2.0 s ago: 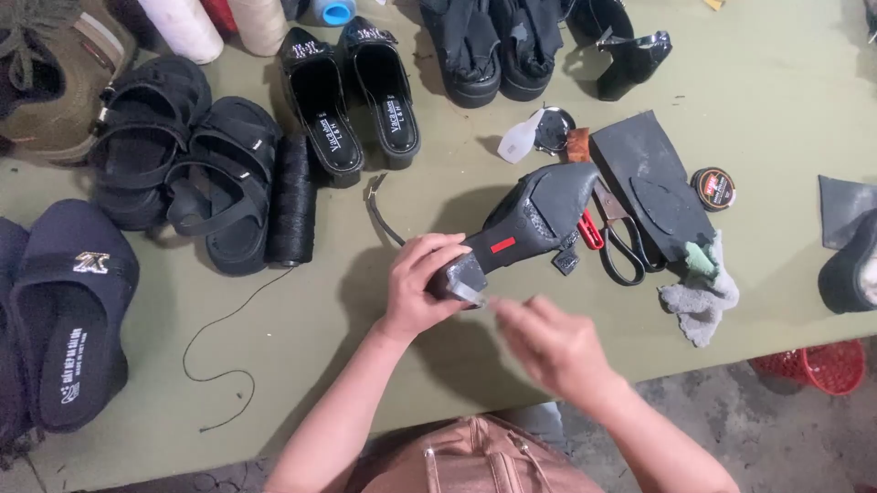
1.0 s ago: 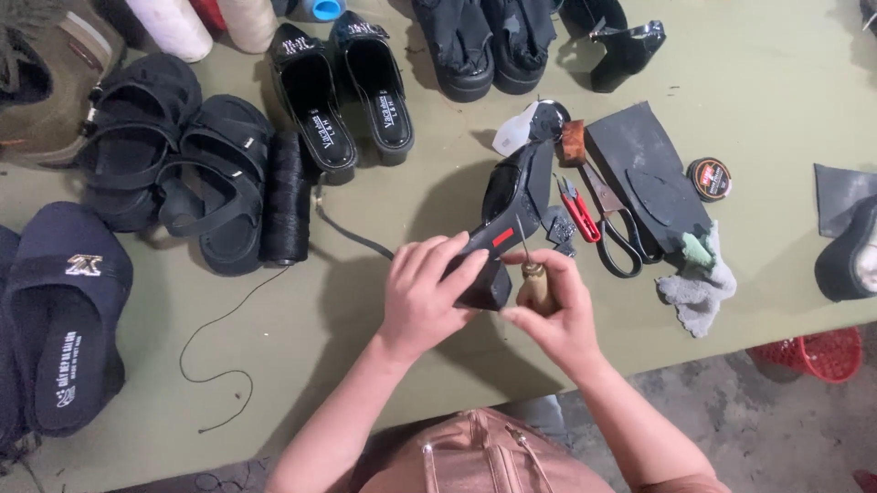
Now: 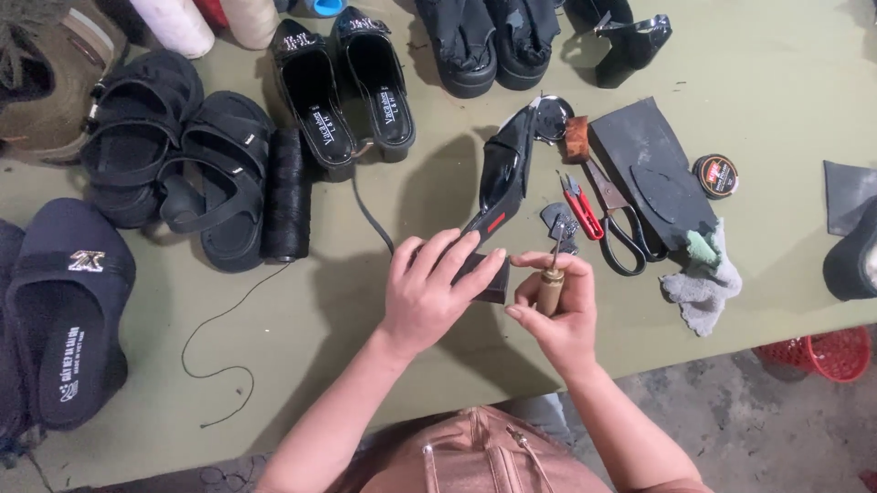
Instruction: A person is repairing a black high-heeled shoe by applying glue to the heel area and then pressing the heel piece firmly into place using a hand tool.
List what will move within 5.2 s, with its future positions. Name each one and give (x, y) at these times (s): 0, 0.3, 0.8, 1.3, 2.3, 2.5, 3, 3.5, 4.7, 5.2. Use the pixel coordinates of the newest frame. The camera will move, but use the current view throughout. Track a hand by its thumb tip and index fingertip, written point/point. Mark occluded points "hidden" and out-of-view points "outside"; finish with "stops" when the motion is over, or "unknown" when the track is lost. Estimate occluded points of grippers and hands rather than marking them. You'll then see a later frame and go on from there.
black high-heeled shoe with red sole label: (491, 212) (493, 217) (503, 270) (508, 203) (468, 209) (466, 208) (465, 211) (467, 215) (482, 223) (472, 217)
awl with wooden handle: (551, 281) (544, 281) (588, 216) (562, 291) (592, 277) (546, 285) (559, 274) (532, 256) (539, 254) (515, 270)
left hand: (485, 257)/(499, 252) (482, 265)/(502, 256) (450, 319)/(456, 276) (479, 263)/(421, 222) (462, 245)/(473, 228) (419, 227)/(471, 227) (423, 224)/(474, 229) (427, 229)/(468, 230) (445, 235)/(486, 235) (434, 234)/(468, 229)
right hand: (507, 306)/(551, 263) (503, 302)/(547, 263) (593, 227)/(577, 206) (576, 258)/(571, 256) (577, 273)/(595, 261) (648, 292)/(605, 309) (578, 237)/(571, 262) (495, 257)/(504, 246) (500, 259)/(509, 243) (525, 274)/(512, 269)

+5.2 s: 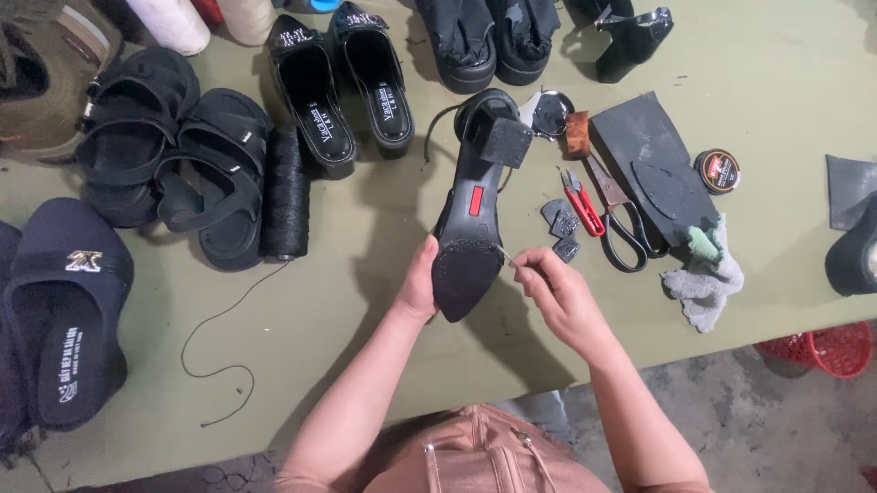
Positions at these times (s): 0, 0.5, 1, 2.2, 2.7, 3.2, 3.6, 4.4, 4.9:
awl with wooden handle: (518, 266) (515, 257) (514, 262) (491, 265) (525, 260) (537, 267) (548, 275) (516, 262) (511, 259)
right hand: (527, 270)/(515, 265) (528, 270)/(515, 261) (534, 276)/(509, 254) (499, 276)/(495, 262) (516, 256)/(512, 257) (568, 269)/(577, 271) (602, 268)/(570, 296) (522, 279)/(510, 253) (521, 276)/(508, 251)

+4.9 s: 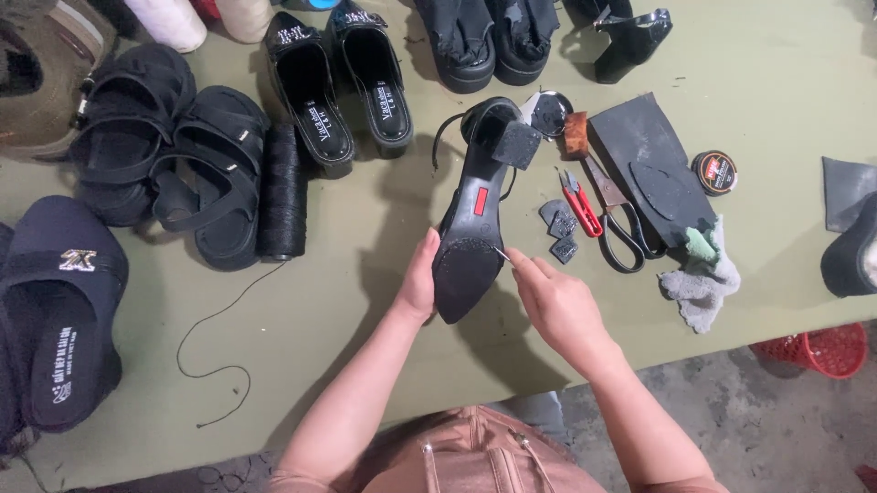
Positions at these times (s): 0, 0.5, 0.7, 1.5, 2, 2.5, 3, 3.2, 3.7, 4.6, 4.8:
black high-heeled shoe with red sole label: (477, 212) (484, 219) (478, 215) (480, 215) (483, 220) (476, 216) (473, 206) (469, 204) (486, 207) (513, 222) (515, 224)
awl with wooden handle: (510, 260) (509, 262) (511, 268) (514, 268) (513, 268) (506, 267) (606, 239) (605, 246) (595, 258) (574, 283) (574, 283)
left hand: (441, 222)/(478, 225) (443, 228)/(477, 234) (433, 228)/(472, 230) (436, 230)/(469, 222) (439, 228)/(473, 230) (433, 227)/(464, 229) (476, 261)/(463, 209) (474, 253)/(469, 222) (492, 271)/(487, 229) (494, 284)/(495, 222) (494, 282)/(497, 222)
right hand: (520, 278)/(507, 253) (513, 274)/(509, 263) (515, 279)/(501, 262) (519, 277)/(497, 261) (522, 279)/(496, 264) (508, 281)/(496, 254) (601, 260)/(612, 231) (596, 254)/(614, 223) (523, 246)/(533, 203) (547, 177)/(577, 136) (548, 180)/(581, 140)

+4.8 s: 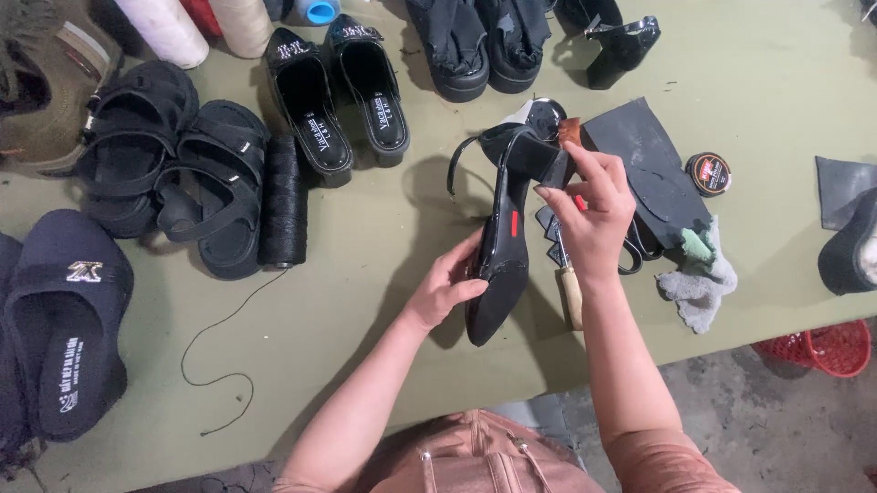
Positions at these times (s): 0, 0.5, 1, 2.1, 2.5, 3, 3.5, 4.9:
black high-heeled shoe with red sole label: (510, 227) (470, 301) (448, 320) (464, 215) (453, 210) (461, 211) (444, 216) (423, 241)
small white glue bottle: (516, 128) (516, 128) (516, 128) (516, 128) (506, 129) (548, 205) (551, 249) (519, 259)
white conical glue bottle cap: (526, 108) (526, 108) (526, 108) (526, 108) (520, 108) (571, 184) (579, 222) (538, 234)
left hand: (491, 285)/(493, 226) (450, 343)/(466, 302) (417, 303)/(436, 282) (498, 312)/(467, 234) (470, 301)/(451, 234) (485, 302)/(464, 236) (475, 296)/(442, 257) (468, 322)/(436, 271)
right hand: (541, 184)/(572, 145) (510, 269)/(540, 229) (505, 345)/(511, 300) (552, 223)/(538, 202) (497, 146)/(518, 123) (537, 218)/(555, 200) (548, 258)/(557, 239) (515, 270)/(526, 248)

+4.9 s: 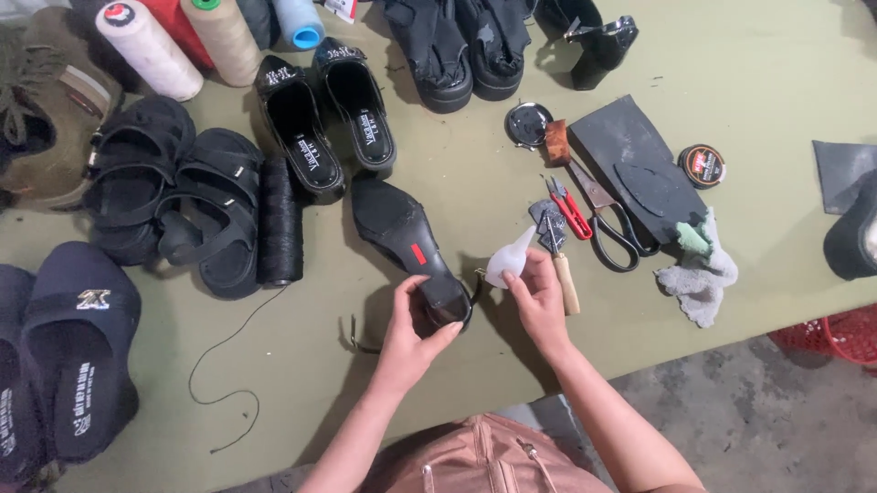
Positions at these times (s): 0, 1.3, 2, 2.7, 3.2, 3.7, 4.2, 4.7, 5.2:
black high-heeled shoe with red sole label: (412, 251) (416, 250) (416, 250) (414, 267) (448, 191) (432, 193) (432, 192) (429, 189) (420, 188)
small white glue bottle: (507, 263) (487, 277) (487, 277) (524, 285) (549, 275) (526, 277) (524, 278) (528, 273) (512, 284)
white conical glue bottle cap: (526, 237) (399, 234) (363, 268) stops
left hand: (460, 328)/(426, 279) (407, 235)/(399, 224) (356, 291)/(333, 250) (476, 338)/(408, 272) (484, 295)/(418, 206) (451, 289)/(412, 219) (449, 286)/(410, 217) (450, 287)/(406, 217) (449, 285)/(399, 216)
right hand: (506, 274)/(516, 252) (485, 288)/(490, 261) (489, 287)/(490, 261) (528, 288)/(527, 262) (547, 282)/(554, 254) (525, 281)/(534, 257) (522, 279)/(532, 258) (525, 276)/(535, 258) (507, 290)/(522, 264)

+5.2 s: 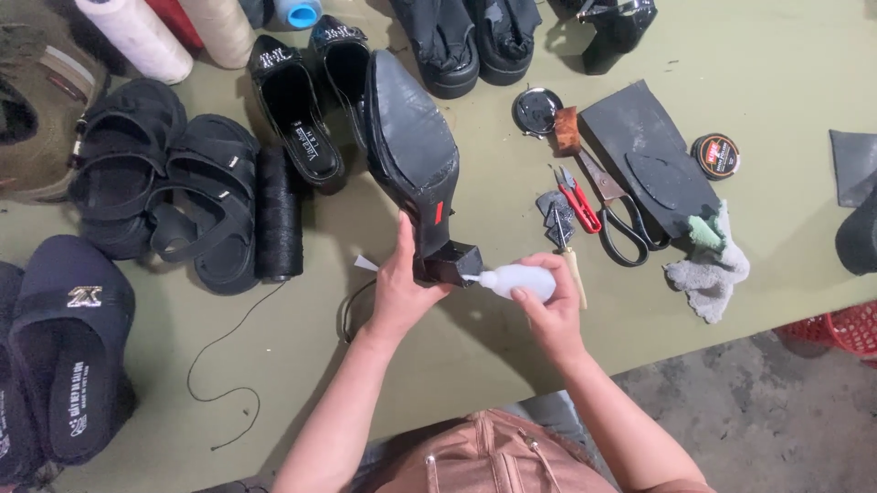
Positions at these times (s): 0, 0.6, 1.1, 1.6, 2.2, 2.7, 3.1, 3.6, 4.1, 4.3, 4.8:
black high-heeled shoe with red sole label: (425, 181) (418, 178) (416, 178) (347, 169) (303, 167) (228, 181) (278, 183) (425, 201) (444, 202) (438, 207) (446, 213)
small white glue bottle: (521, 282) (529, 274) (516, 273) (525, 229) (491, 205) (485, 208) (485, 208) (485, 208) (491, 204) (496, 210) (497, 213)
left hand: (454, 281)/(403, 210) (456, 282)/(396, 208) (451, 278)/(393, 209) (430, 267)/(338, 213) (412, 261)/(292, 215) (375, 246)/(234, 232) (402, 264)/(271, 231) (476, 296)/(452, 239) (478, 300)/(467, 252) (475, 286)/(451, 247) (483, 287)/(463, 236)
right hand: (515, 287)/(531, 260) (525, 274)/(540, 254) (511, 278)/(529, 252) (527, 235)/(532, 210) (476, 211)/(496, 184) (463, 265)/(473, 246) (379, 257)/(384, 262) (484, 271)/(495, 257) (487, 217)/(505, 198) (492, 220)/(509, 203) (505, 235)/(539, 207)

